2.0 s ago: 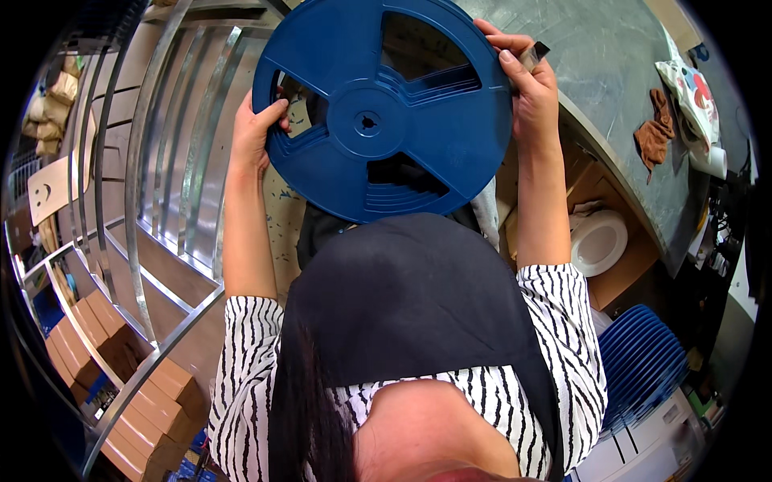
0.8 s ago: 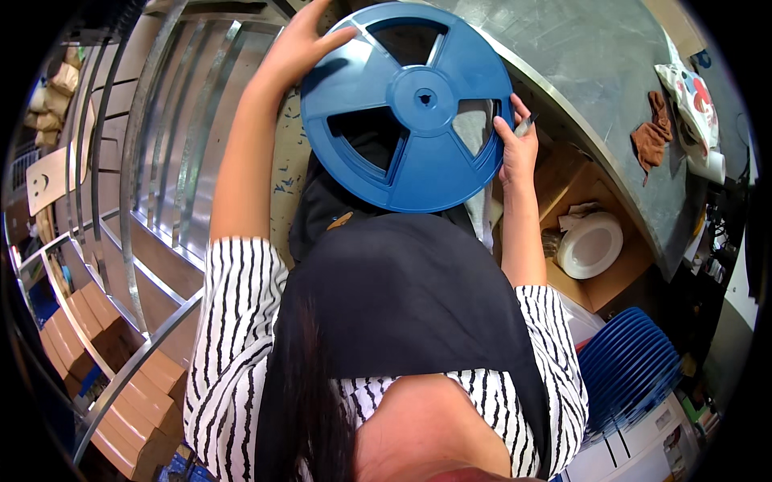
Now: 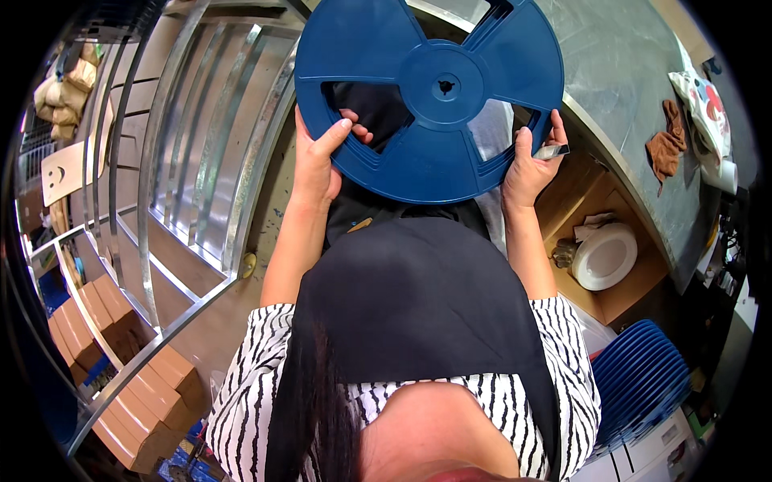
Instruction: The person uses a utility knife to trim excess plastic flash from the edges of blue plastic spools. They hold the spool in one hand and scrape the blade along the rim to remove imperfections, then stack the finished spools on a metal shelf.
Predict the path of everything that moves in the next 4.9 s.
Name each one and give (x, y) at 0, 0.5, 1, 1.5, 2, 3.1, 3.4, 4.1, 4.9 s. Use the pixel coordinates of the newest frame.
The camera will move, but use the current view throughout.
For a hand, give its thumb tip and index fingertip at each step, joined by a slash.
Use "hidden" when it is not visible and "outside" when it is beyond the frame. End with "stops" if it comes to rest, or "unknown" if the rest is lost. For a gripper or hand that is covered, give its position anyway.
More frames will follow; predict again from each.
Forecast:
blue plastic spool: (443, 86) (411, 97) (415, 101) (419, 103) (423, 98) (285, 164) (300, 160) (299, 163) (288, 173)
utility knife blade: (552, 152) (516, 146) (498, 106) (495, 103) (553, 126) (299, 222) (294, 233) (327, 221) (321, 223)
left hand: (348, 121)/(327, 95) (327, 120)/(320, 118) (333, 125)/(324, 118) (339, 126)/(328, 115) (342, 121)/(330, 106) (358, 117)/(336, 82) (362, 116)/(339, 82) (363, 115)/(341, 82) (360, 120)/(337, 84)
right hand: (521, 128)/(549, 113) (503, 138)/(514, 116) (482, 111)/(485, 111) (477, 113)/(483, 115) (525, 111)/(532, 111) (323, 217)/(303, 212) (317, 228)/(299, 226) (316, 235)/(319, 224) (313, 235)/(317, 225)

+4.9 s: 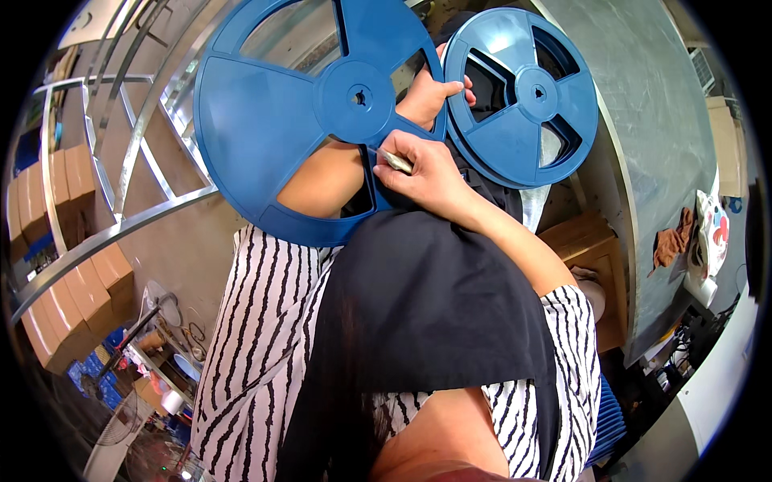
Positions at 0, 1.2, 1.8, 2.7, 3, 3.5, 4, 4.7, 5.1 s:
blue plastic spool: (357, 96) (328, 105) (325, 101) (323, 102) (316, 102) (318, 100) (323, 89) (318, 96) (313, 111)
blue plastic spool: (537, 93) (533, 92) (535, 93) (536, 97) (530, 93) (546, 87) (561, 76) (531, 84) (518, 97)
blue plastic spool: hidden hidden hidden hidden hidden (555, 43) (565, 116) (556, 131) hidden
utility knife blade: (396, 161) hidden (580, 135) (589, 134) (601, 155) (621, 194) (650, 208) (603, 195) (538, 63)
left hand: (461, 86)/(453, 43) (457, 87)/(446, 47) (458, 88)/(446, 48) (458, 89)/(447, 47) (450, 88)/(438, 46) (450, 86)/(437, 45) (456, 78)/(450, 41) (445, 74)/(430, 31) (442, 85)/(429, 39)
right hand: (379, 169)/(390, 162) (525, 130)/(530, 132) (570, 128)/(571, 130) (575, 130)/(578, 136) (594, 160)/(595, 159) (609, 174)/(627, 162) (631, 191)/(656, 166) (591, 180)/(612, 170) (546, 72)/(552, 65)

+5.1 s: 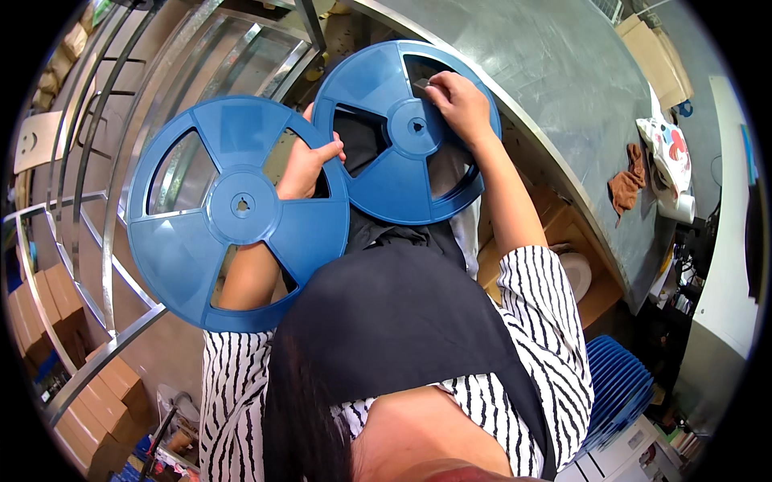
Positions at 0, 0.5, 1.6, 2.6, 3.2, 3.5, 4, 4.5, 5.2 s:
blue plastic spool: (242, 206) (242, 206) (239, 210) (237, 210) (236, 202) (242, 178) (221, 299) (226, 306) (222, 311)
blue plastic spool: (415, 125) (415, 123) (415, 129) (415, 132) (414, 126) (409, 99) (281, 160) (291, 158) (286, 156)
blue plastic spool: hidden hidden hidden hidden hidden (454, 131) (410, 125) stops
utility knife blade: (423, 84) (415, 77) (411, 80) (416, 72) (515, 159) (565, 142) (332, 210) (328, 211) (324, 213)
left hand: (342, 145)/(320, 104) (343, 147)/(322, 107) (342, 151)/(320, 111) (341, 151)/(319, 110) (340, 145)/(323, 106) (344, 132)/(329, 94) (343, 125)/(343, 124) (349, 125)/(350, 128) (348, 127)/(351, 129)
right hand: (433, 90)/(437, 80) (417, 79)/(424, 75) (415, 84)/(420, 78) (411, 78)/(421, 70) (509, 147)/(504, 140) (550, 132)/(523, 100) (338, 213)/(330, 191) (338, 245)/(324, 241) (307, 230)/(316, 223)

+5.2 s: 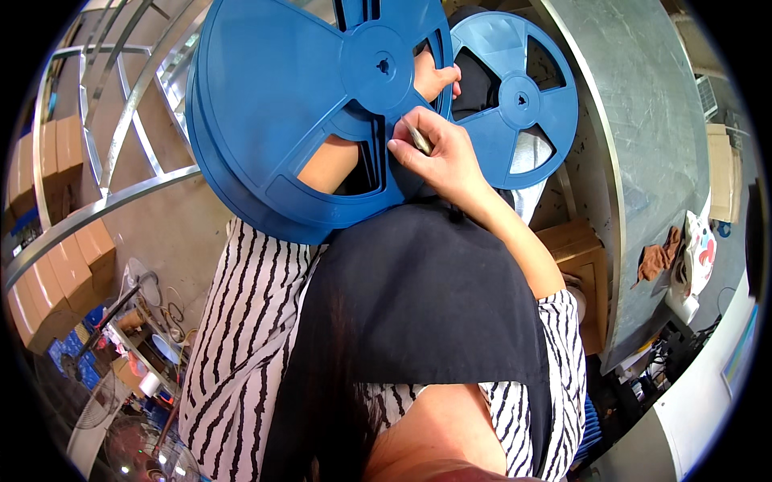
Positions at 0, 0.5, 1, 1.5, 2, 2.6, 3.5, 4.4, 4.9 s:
blue plastic spool: (239, 199) (237, 203) (243, 202) (245, 200) (228, 203) (305, 1) outside (310, 3) outside
blue plastic spool: (380, 66) (382, 68) (395, 64) (394, 67) (363, 70) (338, 74) (330, 71) (316, 70) (325, 63)
utility knife blade: (417, 136) (421, 141) (399, 142) (421, 135) (405, 144) (417, 138) (540, 62) (573, 151) (559, 147)
left hand: (458, 69)/(458, 72) (459, 69)/(459, 73) (464, 70)/(460, 70) (462, 72)/(460, 72) (451, 71)/(452, 75) (448, 71)/(449, 76) (451, 75)/(454, 59) (446, 76)/(439, 40) (449, 76)/(446, 42)
right hand: (391, 145)/(403, 142) (395, 147)/(409, 139) (430, 155)/(412, 140) (437, 149)/(439, 132) (385, 156)/(400, 145) (402, 141)/(414, 133) (530, 64)/(527, 63) (567, 143)/(567, 143) (550, 147)/(552, 151)

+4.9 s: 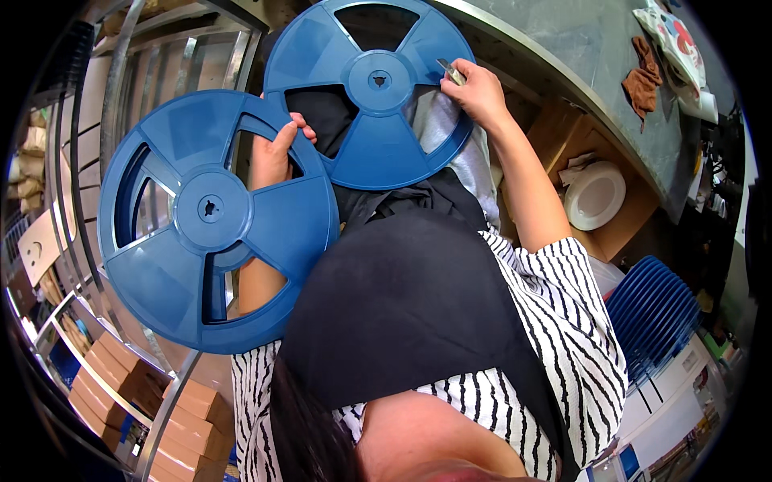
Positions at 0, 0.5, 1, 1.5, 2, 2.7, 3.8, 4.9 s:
blue plastic spool: (165, 176) (165, 174) (162, 182) (149, 186) (190, 276) (210, 324) hidden hidden
blue plastic spool: (212, 208) (214, 207) (212, 212) (204, 211) (216, 250) (220, 314) hidden hidden
blue plastic spool: (379, 82) (378, 80) (374, 80) (364, 58) (253, 113) (265, 141) (248, 163) (251, 164)
utility knife blade: (451, 71) (455, 66) (506, 89) (544, 87) (368, 260) (295, 229) (313, 209) (301, 230)
left hand: (296, 123)/(275, 94) (295, 123)/(272, 94) (292, 124)/(276, 97) (278, 121)/(262, 91) (292, 88)/(276, 66) (293, 90)/(276, 71) (277, 88)/(251, 71) (273, 94)/(251, 80)
right hand: (443, 80)/(451, 80) (444, 79)/(451, 78) (480, 79)/(485, 76) (517, 72)/(510, 49) (396, 277)/(301, 166) (319, 219)/(301, 219) (300, 236)/(308, 227) (328, 217)/(306, 218)

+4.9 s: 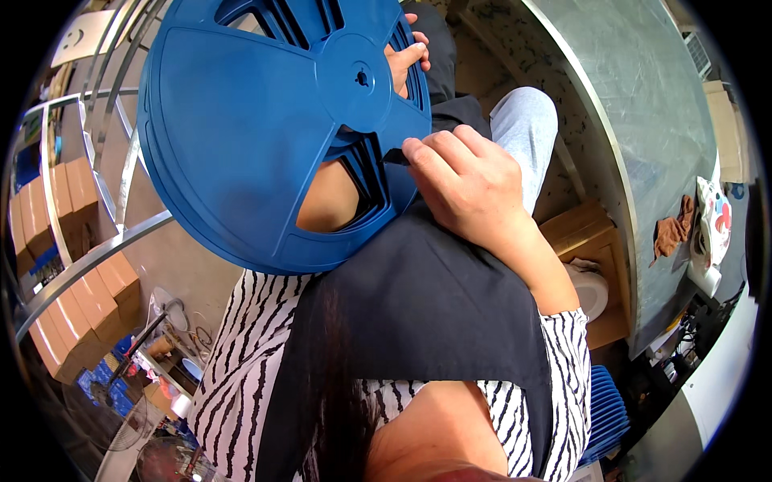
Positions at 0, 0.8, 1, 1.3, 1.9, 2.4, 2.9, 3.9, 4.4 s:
blue plastic spool: hidden (244, 141) (345, 87) (400, 98) (430, 53) hidden hidden hidden hidden
blue plastic spool: hidden (282, 111) (427, 66) (416, 63) (386, 56) hidden hidden hidden hidden
blue plastic spool: (357, 80) (332, 87) (459, 50) (427, 50) (349, 59) hidden hidden hidden hidden
utility knife blade: (397, 155) (495, 124) (496, 110) (501, 110) (509, 60) (494, 98) (506, 106) (518, 108) (519, 111)
left hand: (425, 42)/(414, 18) (365, 45)/(353, 26) (311, 61)/(297, 45) (324, 82)/(311, 64) (277, 48)/(331, 41) unknown
right hand: (426, 163)/(417, 148) (458, 130)/(447, 108) (487, 98)/(472, 71) (496, 105)/(492, 93) (497, 48)/(480, 38) (502, 67)/(489, 63) (507, 81)/(497, 78) (510, 94)/(503, 93) (509, 96)/(502, 95)

